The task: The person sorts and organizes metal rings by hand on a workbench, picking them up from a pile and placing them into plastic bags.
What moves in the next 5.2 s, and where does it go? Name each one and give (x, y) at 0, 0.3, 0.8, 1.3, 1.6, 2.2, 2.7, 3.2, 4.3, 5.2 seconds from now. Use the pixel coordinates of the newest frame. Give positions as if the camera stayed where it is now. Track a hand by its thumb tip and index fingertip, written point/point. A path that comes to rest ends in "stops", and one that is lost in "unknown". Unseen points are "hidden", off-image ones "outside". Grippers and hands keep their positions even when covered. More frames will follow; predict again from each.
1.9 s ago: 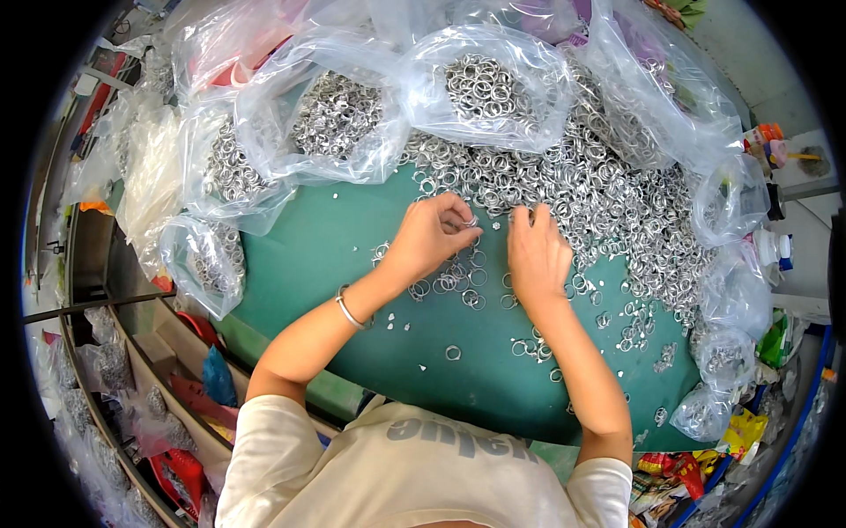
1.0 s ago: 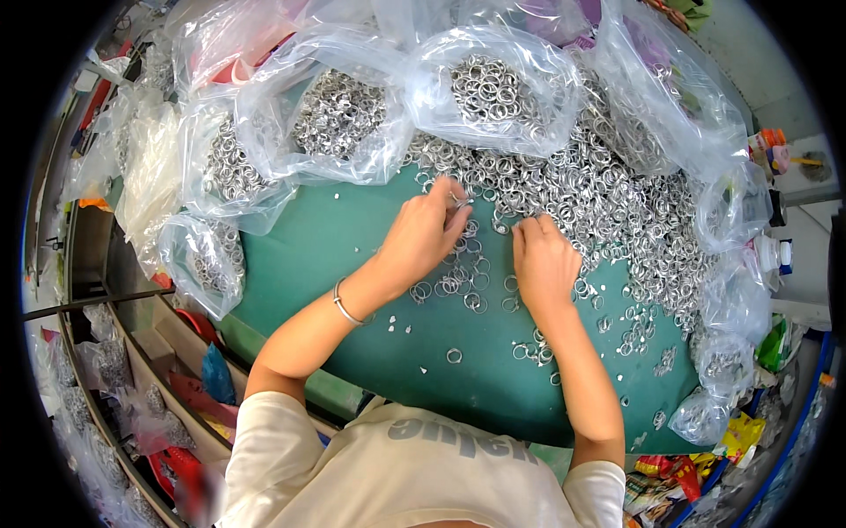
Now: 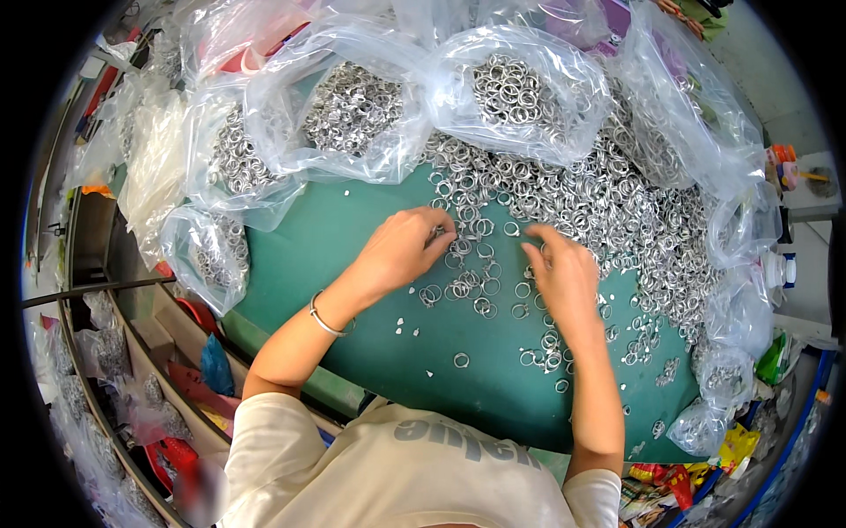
left hand: (450, 237)/(447, 232) (471, 243)/(468, 225) (489, 230)/(487, 214) (487, 239)/(491, 224) (504, 230)/(505, 215) (504, 236)/(488, 253) (533, 236)/(554, 216) (541, 251)/(557, 232) (557, 240)/(559, 231) (551, 223)/(548, 217)
right hand: (525, 247)/(532, 240) (509, 253)/(513, 238) (531, 264)/(529, 238) (541, 283)/(544, 273) (525, 239)/(529, 230) (580, 288)/(583, 245) (588, 304)/(589, 255) (580, 290)/(577, 246) (581, 282)/(586, 279) (567, 246)/(570, 236)

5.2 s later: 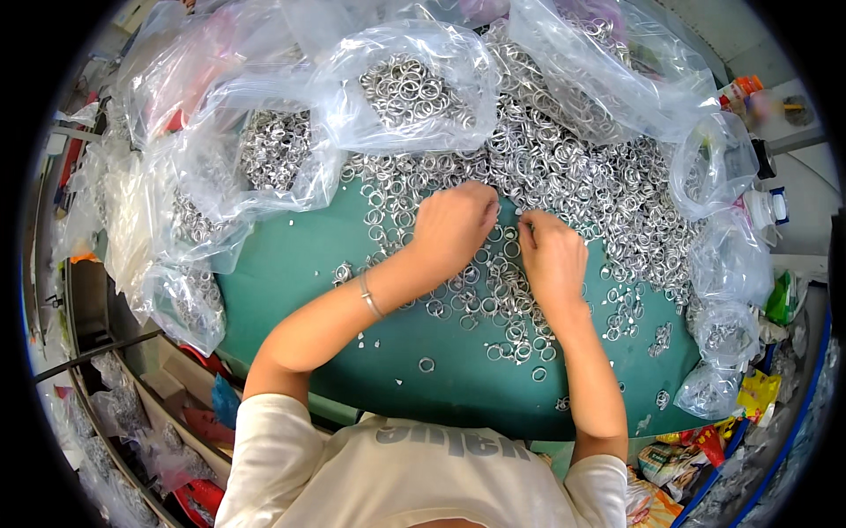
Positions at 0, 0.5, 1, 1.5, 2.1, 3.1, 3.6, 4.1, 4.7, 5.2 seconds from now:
bunch of silver metal rings: hidden (554, 283) (500, 319) hidden hidden hidden hidden hidden hidden hidden
small bunch of silver metal rings: hidden (413, 290) (450, 348) (405, 297) (356, 239) (364, 254) (365, 264) (364, 300) (366, 307) (373, 329)
left hand: (496, 210)/(492, 203) (422, 263)/(439, 266) (455, 313)/(477, 323) (387, 239)/(382, 228) (373, 239)/(370, 232) (393, 248)/(394, 235) (397, 259)/(393, 250) (399, 304)/(394, 291) (395, 304)/(405, 291) (402, 330)/(402, 300)
right hand: (520, 229)/(521, 219) (548, 266)/(541, 258) (477, 312)/(467, 308) (442, 238)/(437, 226) (431, 241)/(434, 245) (412, 253)/(408, 237) (420, 249)/(419, 246) (409, 282)/(417, 282) (412, 293)/(417, 298) (414, 307)/(415, 309)

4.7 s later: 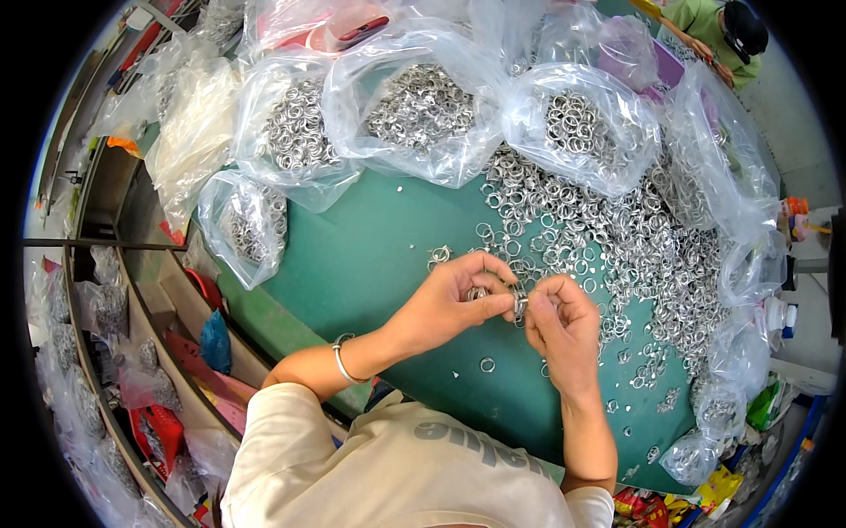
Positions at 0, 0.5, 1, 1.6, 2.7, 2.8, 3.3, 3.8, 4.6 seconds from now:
bunch of silver metal rings: hidden hidden (548, 372) (545, 387) (537, 395) (535, 402) (553, 403) (560, 403) (574, 312)
small bunch of silver metal rings: (476, 293) (481, 316) (466, 337) (460, 357) hidden hidden hidden hidden (462, 324)
left hand: (510, 298)/(516, 291) (507, 324)/(520, 297) (489, 336)/(505, 324) (491, 352)/(502, 336) (491, 362)/(504, 346) (492, 368)/(505, 352) (498, 373)/(511, 356) (499, 381)/(510, 373) (480, 330)/(490, 321)
right hand: (529, 294)/(528, 300) (531, 306)/(526, 309) (514, 346)/(523, 333) (511, 362)/(520, 350) (511, 369)/(519, 363) (515, 374)/(520, 367) (522, 376)/(522, 364) (530, 382)/(520, 376) (562, 312)/(570, 299)

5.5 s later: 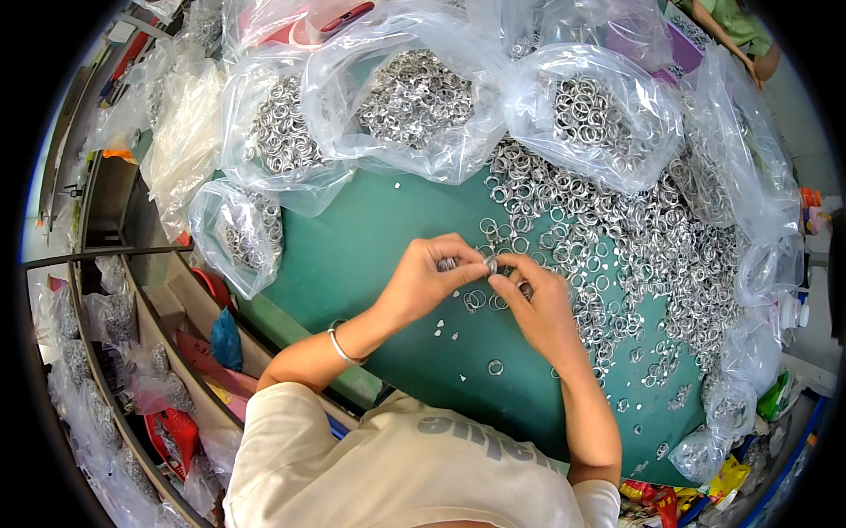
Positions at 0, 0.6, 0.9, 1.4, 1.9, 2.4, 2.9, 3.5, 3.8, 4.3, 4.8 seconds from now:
bunch of silver metal rings: (524, 289) (544, 304) (539, 338) (530, 394) (540, 406) (650, 435) hidden hidden hidden hidden hidden
small bunch of silver metal rings: (447, 264) (436, 251) (449, 288) (471, 355) hidden hidden hidden hidden hidden hidden hidden
left hand: (483, 274)/(485, 268) (446, 261)/(444, 242) (448, 273)/(452, 252) (491, 330)/(506, 326) (531, 395)/(550, 404) (529, 371)/(544, 378) (536, 335)/(562, 313) (512, 316)/(530, 313) (483, 255)/(494, 224) (477, 303)/(493, 270) (473, 278)/(484, 264)
right hand: (496, 279)/(502, 268) (522, 289)/(526, 274) (472, 283)/(476, 271) (539, 357)/(523, 368) (560, 375)/(541, 385) (677, 424)/(670, 424) (724, 395)/(737, 392) (599, 346)/(622, 325) (627, 341)/(635, 331) (545, 319)/(550, 305) (588, 322)/(591, 306)

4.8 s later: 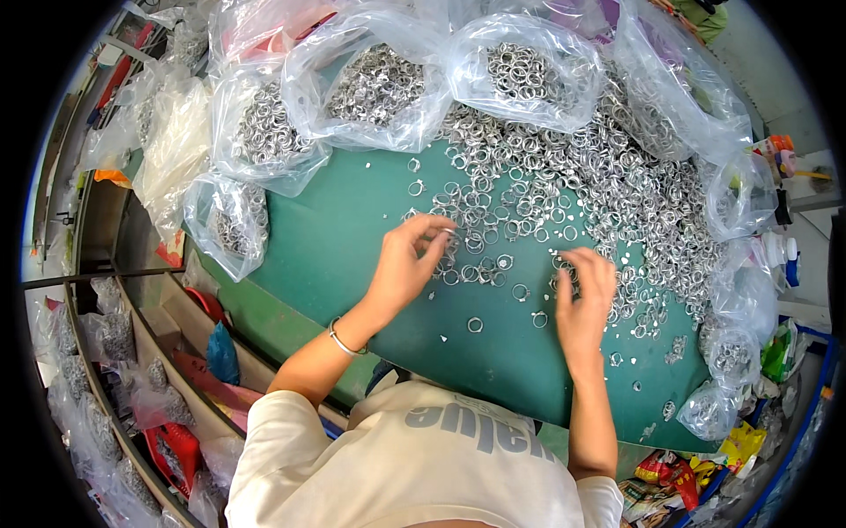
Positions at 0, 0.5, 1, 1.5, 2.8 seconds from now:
left hand: (444, 242)/(453, 227) (463, 286)/(467, 265) (474, 282)/(487, 249) (466, 254)/(475, 223) (462, 187)/(463, 167)
right hand: (562, 274)/(562, 256) (529, 278)/(527, 272) (542, 261)/(545, 244) (512, 209)/(519, 199) (543, 267)/(537, 268)

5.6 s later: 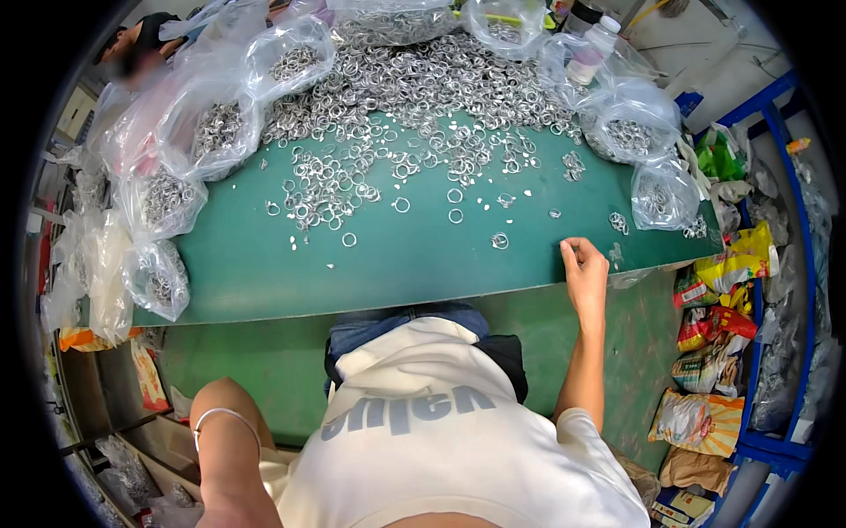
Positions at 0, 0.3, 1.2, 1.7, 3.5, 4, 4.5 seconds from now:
silver metal ring: (500, 240) (500, 240) (496, 245) (464, 231) hidden hidden hidden
right hand: (563, 242)/(564, 246) (558, 216)/(564, 207) (578, 184)/(556, 187) (495, 214)/(479, 205) (440, 263)/(435, 254) (391, 189)/(391, 177) (387, 198)/(386, 190)

